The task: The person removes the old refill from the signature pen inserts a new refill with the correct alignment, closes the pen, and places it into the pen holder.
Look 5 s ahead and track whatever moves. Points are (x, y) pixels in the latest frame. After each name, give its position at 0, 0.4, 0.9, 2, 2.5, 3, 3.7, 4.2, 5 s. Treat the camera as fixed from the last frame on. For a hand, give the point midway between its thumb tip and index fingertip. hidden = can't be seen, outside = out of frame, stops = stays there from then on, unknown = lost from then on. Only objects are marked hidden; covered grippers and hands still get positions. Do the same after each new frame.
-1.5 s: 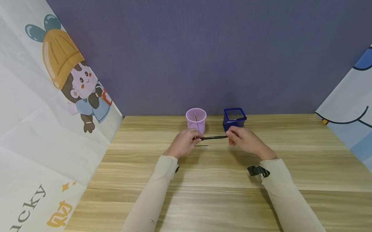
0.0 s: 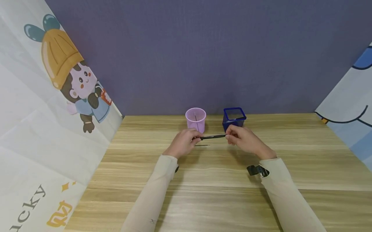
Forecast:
black signature pen: (212, 137) (212, 136) (212, 136) (212, 135) (212, 134) (213, 133) (215, 130) (219, 124) (229, 114)
left hand: (204, 139) (204, 139) (204, 139) (204, 138) (204, 138) (203, 135) (198, 133) (194, 131) (190, 128)
right hand: (228, 138) (229, 139) (229, 138) (228, 136) (227, 136) (228, 133) (233, 130) (237, 125) (248, 118)

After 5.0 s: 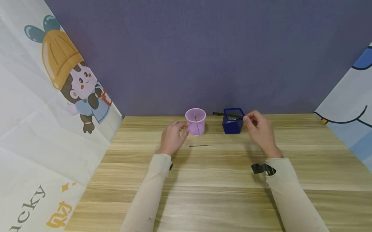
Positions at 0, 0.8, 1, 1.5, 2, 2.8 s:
black signature pen: (229, 115) (242, 114) (242, 115) (241, 118) (239, 119) (236, 120)
right hand: (248, 118) (259, 115) (259, 115) (257, 117) (254, 117) (249, 117)

